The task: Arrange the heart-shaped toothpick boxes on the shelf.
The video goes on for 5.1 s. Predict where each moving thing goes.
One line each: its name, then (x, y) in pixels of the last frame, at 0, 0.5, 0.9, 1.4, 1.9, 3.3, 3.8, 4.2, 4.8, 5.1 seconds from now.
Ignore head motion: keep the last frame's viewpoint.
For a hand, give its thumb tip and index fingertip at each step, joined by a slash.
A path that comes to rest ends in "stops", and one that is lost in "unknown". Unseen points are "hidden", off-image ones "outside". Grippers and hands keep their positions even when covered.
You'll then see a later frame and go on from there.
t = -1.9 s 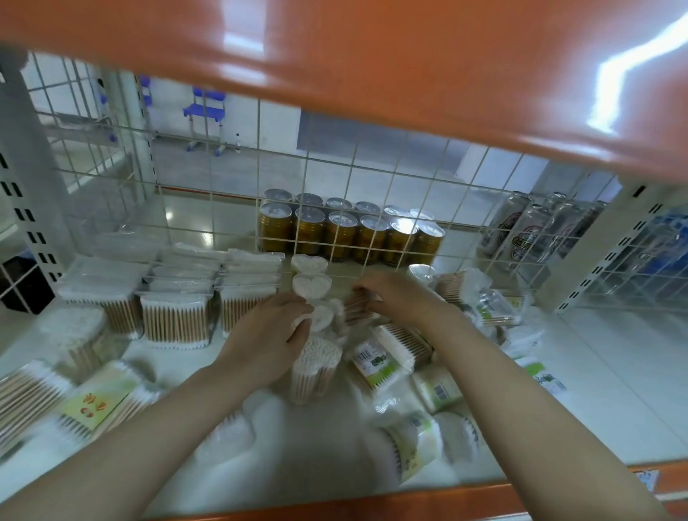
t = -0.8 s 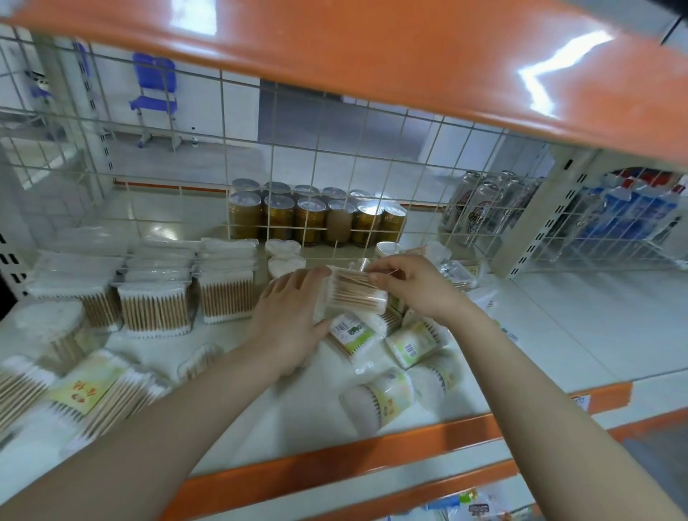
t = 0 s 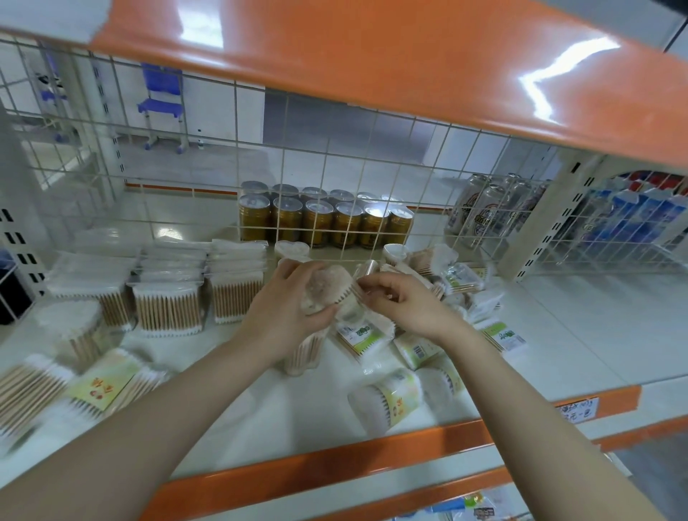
heart-shaped clear box of sticks: (333, 292) (344, 293) (346, 296) (354, 294) (362, 296) (329, 268) stops
left hand: (341, 302)/(329, 256) (331, 282)/(328, 263) (328, 267)/(329, 254) (335, 271)/(337, 255) (346, 276)/(349, 256) (272, 279)/(277, 265) (312, 289)/(311, 261) (314, 299)/(309, 267) (311, 291)/(317, 270) (320, 294)/(327, 278)
right hand: (365, 297)/(351, 282) (364, 300)/(351, 285) (370, 298)/(351, 295) (376, 302)/(358, 297) (361, 316)/(362, 289) (320, 275)/(331, 243) (324, 266)/(327, 243) (322, 265)/(323, 241) (350, 261)/(343, 237) (366, 271)/(357, 252)

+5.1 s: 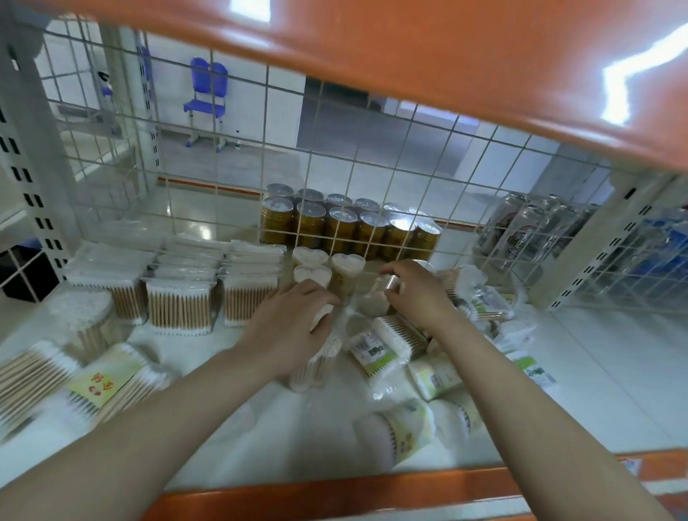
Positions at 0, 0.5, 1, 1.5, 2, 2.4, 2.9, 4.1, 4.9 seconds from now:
flat cotton swab packet with green label: (373, 354) (373, 354) (369, 352) (366, 357) (363, 353) (374, 313) (382, 294) (329, 280) (316, 290)
left hand: (333, 308)/(342, 291) (342, 354)/(346, 355) (319, 363)/(325, 362) (293, 348)/(305, 322) (290, 344)/(301, 326) (294, 338)/(304, 323) (327, 333)/(327, 304) (312, 295)/(299, 291) (287, 269)/(293, 269)
right hand: (385, 286)/(378, 266) (397, 320)/(386, 303) (392, 360)/(377, 322) (376, 373)/(342, 325) (373, 376)/(343, 322) (371, 341)/(365, 281) (369, 311)/(379, 265) (359, 300)/(366, 280) (341, 325)/(347, 307)

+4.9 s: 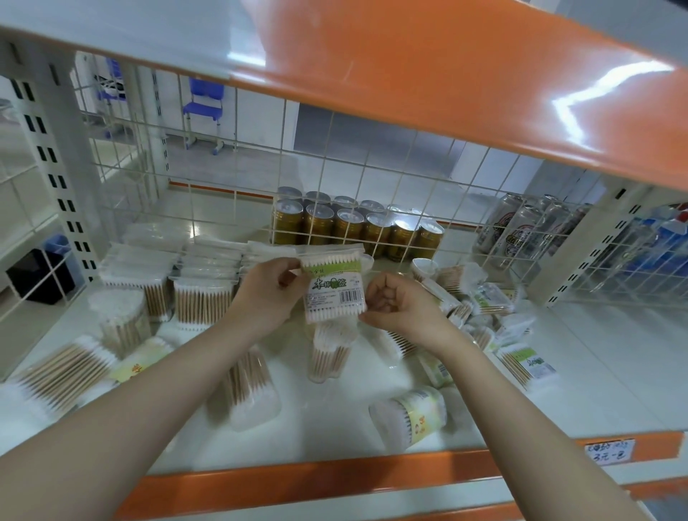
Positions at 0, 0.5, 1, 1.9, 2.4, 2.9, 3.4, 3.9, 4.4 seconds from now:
flat cotton swab packet with green label: (333, 287) (325, 293) (296, 298) (273, 315) (267, 321) (261, 329) (264, 316) (261, 311) (259, 307)
left hand: (308, 267)/(313, 267) (301, 276)/(305, 279) (274, 279)/(275, 275) (181, 288)/(197, 276) (181, 295)/(195, 283) (171, 317)/(176, 318) (197, 300)/(206, 260) (202, 298)/(209, 261) (203, 297)/(212, 262)
right hand: (358, 319)/(364, 302) (356, 323)/(356, 306) (317, 266)/(318, 242) (262, 297)/(264, 287) (273, 298)/(261, 295) (262, 315)/(251, 304) (270, 293)/(263, 282) (271, 298)/(257, 272) (269, 294)/(258, 267)

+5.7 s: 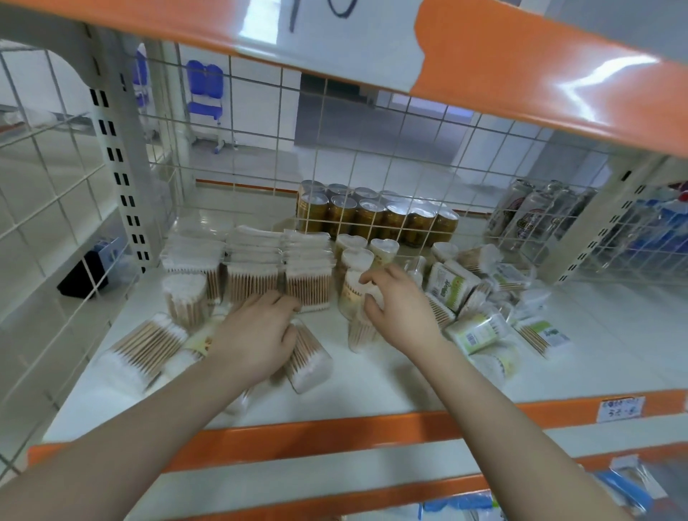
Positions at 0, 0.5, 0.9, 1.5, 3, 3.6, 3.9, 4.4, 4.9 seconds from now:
left hand: (297, 315)/(305, 293) (341, 317)/(339, 313) (352, 308)/(342, 313) (380, 292)/(367, 301) (403, 300)/(383, 265) (415, 301)/(387, 275) (429, 299)/(387, 288) (436, 306)/(394, 305) (426, 304)/(387, 292)
right hand: (370, 292)/(362, 277) (423, 297)/(418, 282) (431, 298)/(421, 284) (411, 277)/(403, 264) (422, 270)/(417, 253) (436, 263)/(430, 243) (444, 246)/(437, 236) (436, 246)/(431, 242) (435, 248)/(431, 244)

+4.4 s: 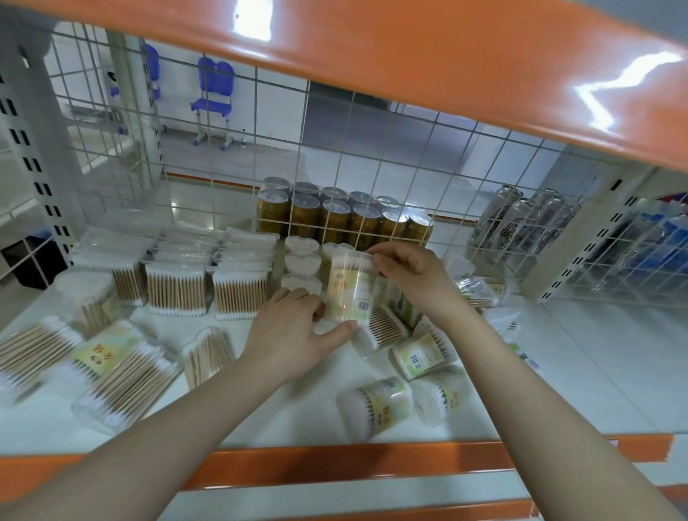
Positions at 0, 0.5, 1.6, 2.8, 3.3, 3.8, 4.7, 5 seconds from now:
heart-shaped clear box of sticks: (375, 407) (375, 407) (375, 407) (375, 407) (375, 407) (372, 405) (371, 353) (371, 332)
left hand: (355, 326)/(323, 320) (357, 321)/(321, 304) (336, 332)/(311, 300) (326, 305)/(322, 283) (332, 325)/(330, 321) (324, 364)/(329, 357) (307, 375)/(314, 362) (317, 363)/(326, 344)
right hand: (372, 255)/(363, 250) (371, 258)/(366, 252) (338, 275)/(345, 261) (335, 286)/(346, 263) (374, 315)/(365, 295) (363, 403)/(348, 370) (364, 364)/(362, 325) (374, 337)/(367, 293)

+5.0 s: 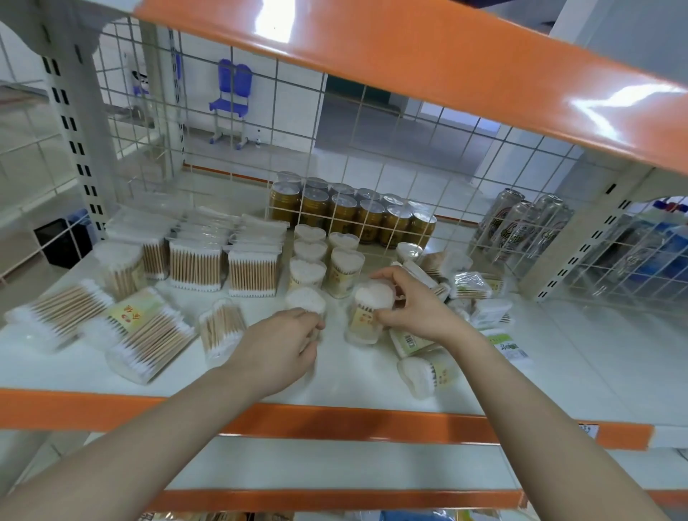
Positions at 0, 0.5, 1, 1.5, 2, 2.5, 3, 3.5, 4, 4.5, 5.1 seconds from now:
heart-shaped clear box of sticks: (369, 312) (362, 289) (360, 281) (361, 287) (354, 279) (349, 278) (346, 281) (360, 286) (358, 298) (354, 306) (352, 302)
left hand: (318, 333)/(328, 317) (363, 328)/(343, 274) (367, 311)/(342, 280) (358, 309)/(350, 280) (363, 308)/(349, 268) (354, 301)/(336, 255) (352, 306)/(332, 257) (327, 303)/(321, 269) (321, 297)/(314, 286) (323, 293)/(317, 284) (317, 284)/(321, 263)
right hand: (371, 314)/(367, 275) (369, 272)/(371, 251) (377, 247)/(372, 251) (375, 256)/(376, 258) (376, 252)/(372, 246) (375, 254)/(368, 246) (362, 253)/(362, 252) (367, 261)/(374, 255) (354, 283)/(364, 268) (355, 298)/(360, 282) (354, 307)/(358, 288)

